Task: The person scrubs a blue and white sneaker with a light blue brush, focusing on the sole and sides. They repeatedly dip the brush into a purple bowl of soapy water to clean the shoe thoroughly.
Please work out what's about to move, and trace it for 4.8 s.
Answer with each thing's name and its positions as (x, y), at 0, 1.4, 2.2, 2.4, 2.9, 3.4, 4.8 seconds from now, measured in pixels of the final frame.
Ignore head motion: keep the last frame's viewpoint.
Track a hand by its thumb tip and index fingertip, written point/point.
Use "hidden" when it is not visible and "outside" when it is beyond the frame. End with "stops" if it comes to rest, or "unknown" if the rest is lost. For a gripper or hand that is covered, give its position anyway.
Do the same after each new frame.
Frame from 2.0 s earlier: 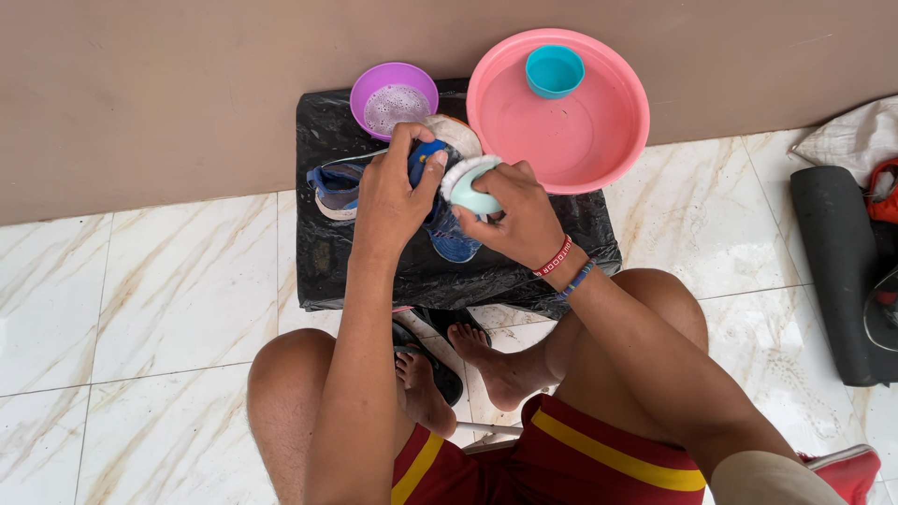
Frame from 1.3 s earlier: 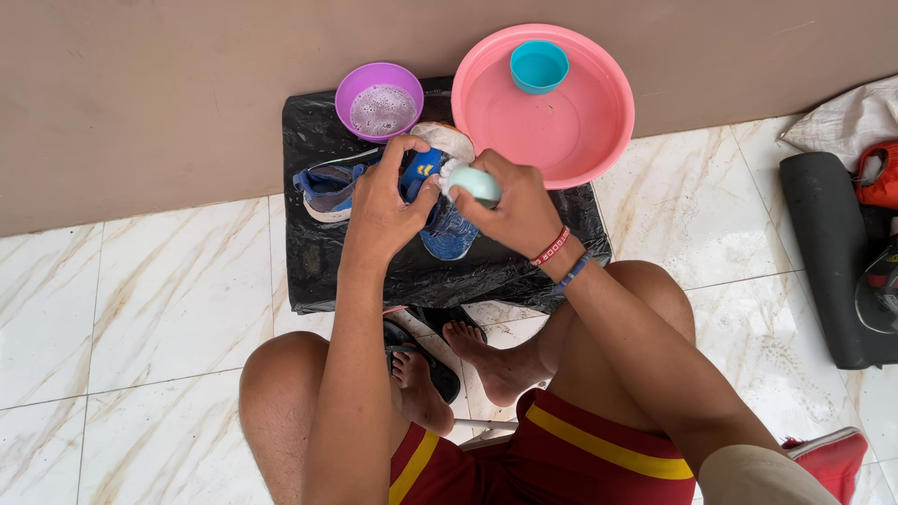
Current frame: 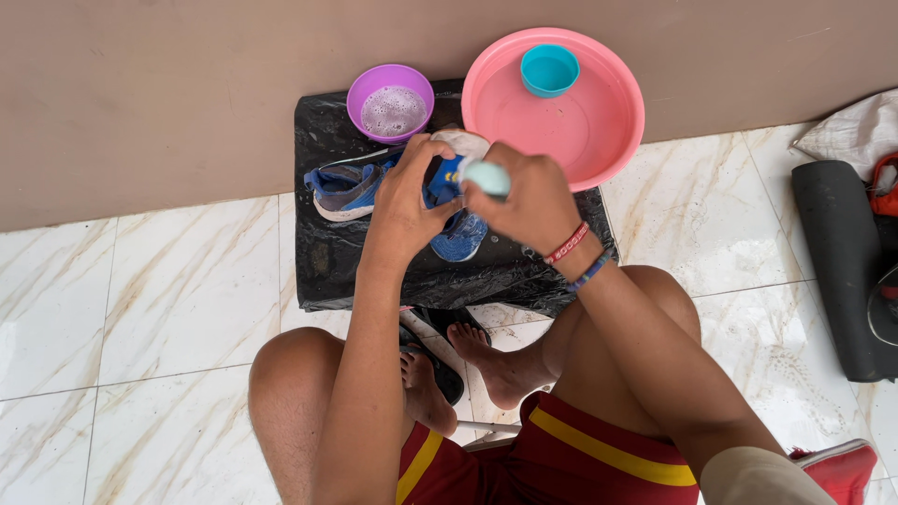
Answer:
left hand: (473, 196)/(460, 153) (472, 201)/(458, 159) (453, 193)/(432, 154) (453, 193)/(435, 155) (451, 196)/(428, 156) (438, 176)/(418, 146) (444, 185)/(425, 154)
right hand: (464, 179)/(482, 174) (463, 191)/(485, 188) (471, 185)/(488, 190) (473, 185)/(489, 189) (468, 206)/(495, 205) (455, 207)/(475, 213) (463, 212)/(481, 211)

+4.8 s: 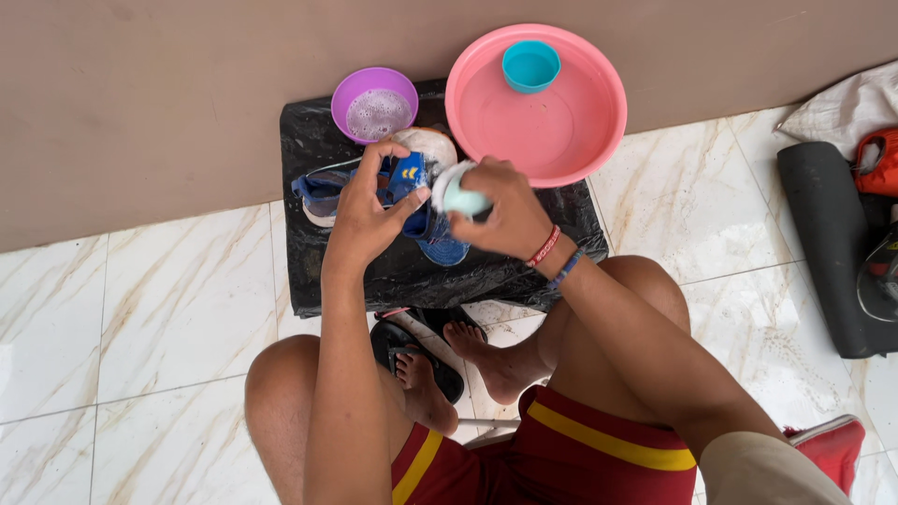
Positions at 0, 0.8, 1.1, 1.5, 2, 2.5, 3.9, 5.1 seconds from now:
light blue scrub brush: (460, 192) (479, 163) (470, 175) (478, 155) (492, 145) (469, 174) (462, 173) (452, 163)
left hand: (426, 187)/(406, 157) (439, 194)/(422, 157) (438, 192)/(420, 159) (441, 194)/(425, 161) (428, 195)/(410, 162) (406, 207)/(400, 140) (413, 190)/(383, 146) (412, 192)/(377, 149)
right hand: (447, 212)/(465, 211) (466, 174)/(484, 169) (456, 187)/(472, 183) (463, 164)/(481, 160) (481, 146)/(496, 154) (465, 173)/(477, 185) (453, 167)/(466, 183) (447, 158)/(453, 172)

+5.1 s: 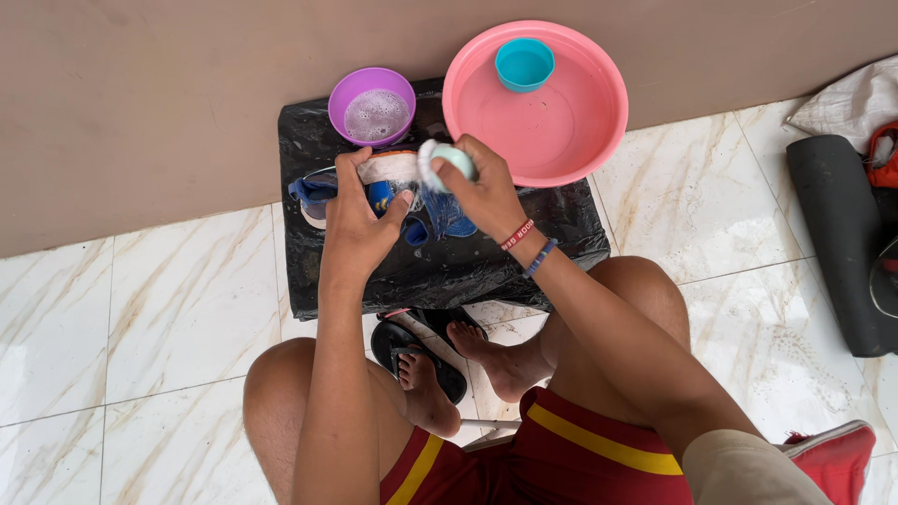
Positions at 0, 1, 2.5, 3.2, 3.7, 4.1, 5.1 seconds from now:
blue and white sneaker: (414, 195) (407, 193) (383, 189) (382, 191) (391, 189) stops
light blue scrub brush: (445, 164) (449, 182) (394, 74) (365, 117) (393, 96) (444, 165) (420, 167)
left hand: (403, 195)/(367, 151) (392, 188)/(355, 149) (363, 187)/(317, 165) (354, 189)/(309, 173) (379, 173)/(327, 177) (384, 168)/(333, 176) (399, 184)/(352, 170)
right hand: (440, 159)/(447, 173) (436, 181)/(448, 186) (387, 44)/(395, 61) (359, 131)/(362, 118) (384, 82)/(389, 87) (437, 151)/(445, 160) (398, 162)/(426, 172)

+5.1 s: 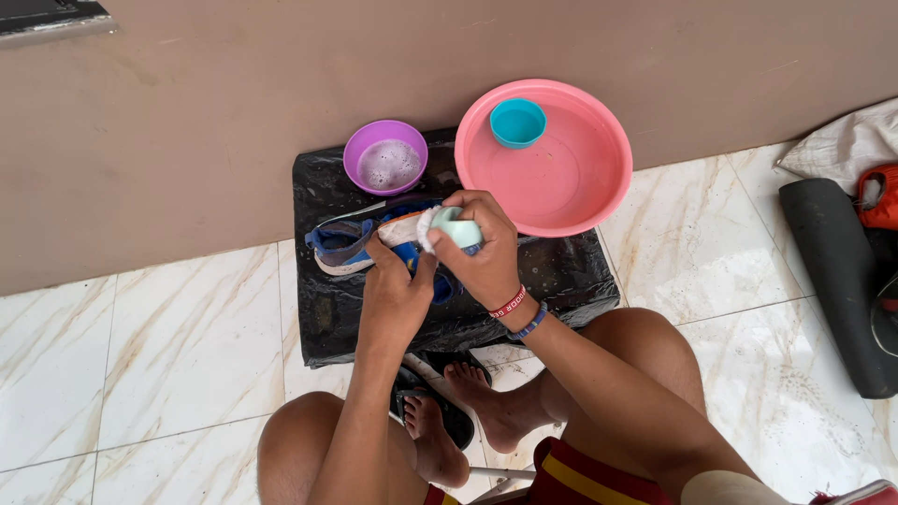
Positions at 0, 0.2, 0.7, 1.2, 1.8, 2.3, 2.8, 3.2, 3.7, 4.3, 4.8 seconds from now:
blue and white sneaker: (421, 245) (435, 246) (426, 246) (430, 244) (425, 247) (434, 248) (441, 249) (438, 251) (442, 250) (445, 257) (442, 249)
light blue scrub brush: (449, 230) (473, 213) (464, 221) (469, 219) (455, 228) (457, 216) (473, 206) (467, 222) (470, 212) (459, 226) (463, 208)
left hand: (428, 246)/(380, 229) (429, 244)/(380, 233) (438, 247)/(383, 229) (435, 251)/(376, 233) (437, 250)/(383, 227) (436, 254)/(386, 226) (440, 251)/(388, 225) (446, 261)/(396, 230) (450, 261)/(404, 228) (459, 254)/(412, 222) (455, 255)/(406, 223)
right hand: (428, 227)/(454, 235) (455, 205)/(475, 217) (440, 222)/(467, 226) (451, 217)/(473, 224) (433, 234)/(457, 231) (435, 211)/(457, 216) (461, 199)/(475, 211) (443, 220)/(468, 225) (448, 211)/(469, 212) (433, 231)/(459, 220) (439, 213)/(465, 205)

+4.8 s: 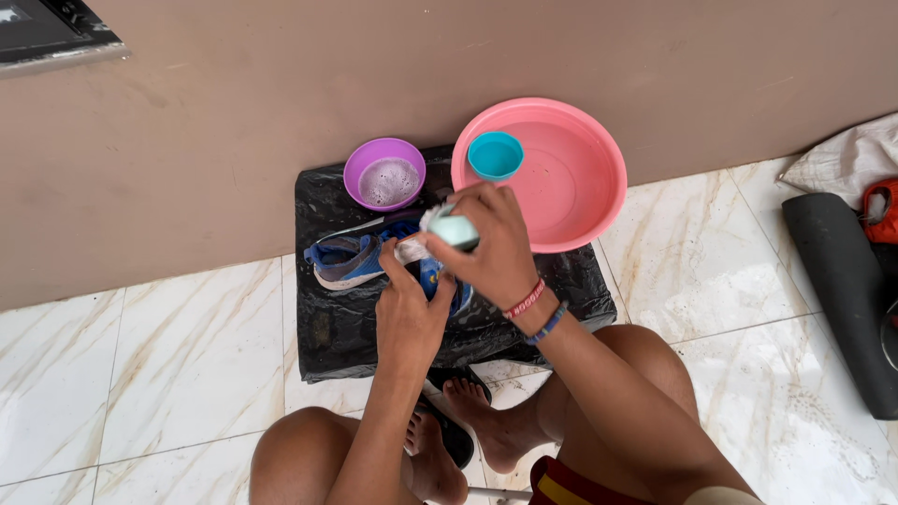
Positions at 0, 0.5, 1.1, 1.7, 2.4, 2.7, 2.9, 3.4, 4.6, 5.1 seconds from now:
blue and white sneaker: (431, 268) (413, 257) (427, 275) (418, 268) (415, 275) (425, 274) (424, 273) (425, 272) (416, 276) (405, 275)
light blue scrub brush: (449, 229) (424, 268) (449, 241) (434, 274) (432, 265) (445, 249) (451, 240) (464, 233) (451, 246) (440, 249)
left hand: (443, 274)/(396, 242) (435, 281)/(391, 246) (443, 282)/(393, 251) (439, 286)/(395, 253) (440, 282)/(394, 253) (436, 281)/(390, 250) (438, 282)/(389, 251) (435, 281)/(387, 253) (422, 283)/(361, 258) (406, 277)/(344, 258)
right hand: (426, 234)/(451, 225) (404, 281)/(427, 266) (425, 245)/(450, 239) (408, 290)/(434, 275) (406, 278)/(435, 264) (421, 256)/(449, 253) (431, 244)/(452, 244) (446, 231)/(467, 244) (445, 229)/(450, 238) (433, 230)/(441, 244)

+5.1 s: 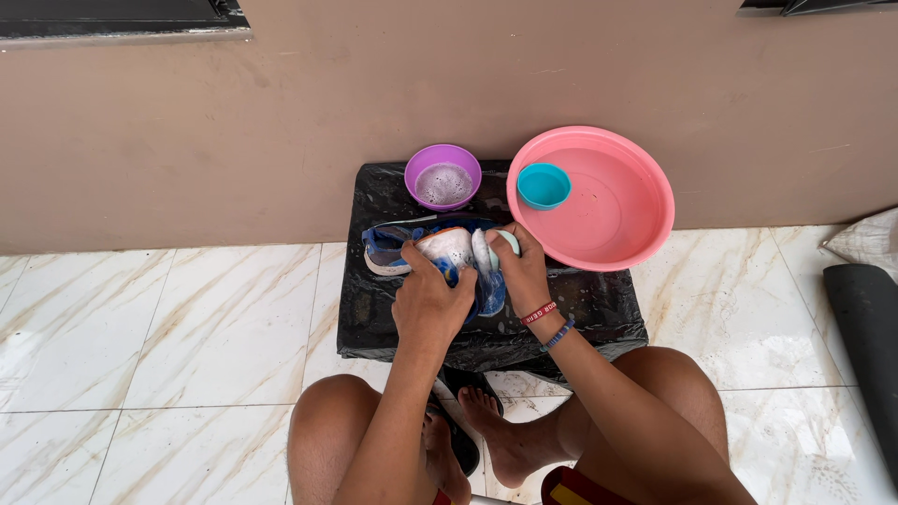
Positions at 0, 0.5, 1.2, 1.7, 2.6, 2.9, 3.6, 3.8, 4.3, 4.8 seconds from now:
left hand: (462, 265)/(407, 240) (464, 253)/(414, 242) (468, 264)/(419, 243) (468, 257)/(420, 239) (475, 254)/(428, 233) (464, 254)/(418, 235) (446, 255)/(405, 238) (452, 255)/(410, 237) (451, 261)/(412, 235) (454, 261)/(417, 229)
right hand: (490, 228)/(494, 242) (490, 231)/(498, 245) (496, 234)/(503, 243) (503, 232)/(512, 250) (501, 227)/(511, 247) (497, 235)/(509, 251) (479, 240)/(490, 238) (495, 235)/(512, 245) (485, 230)/(499, 243) (484, 225)/(496, 236)

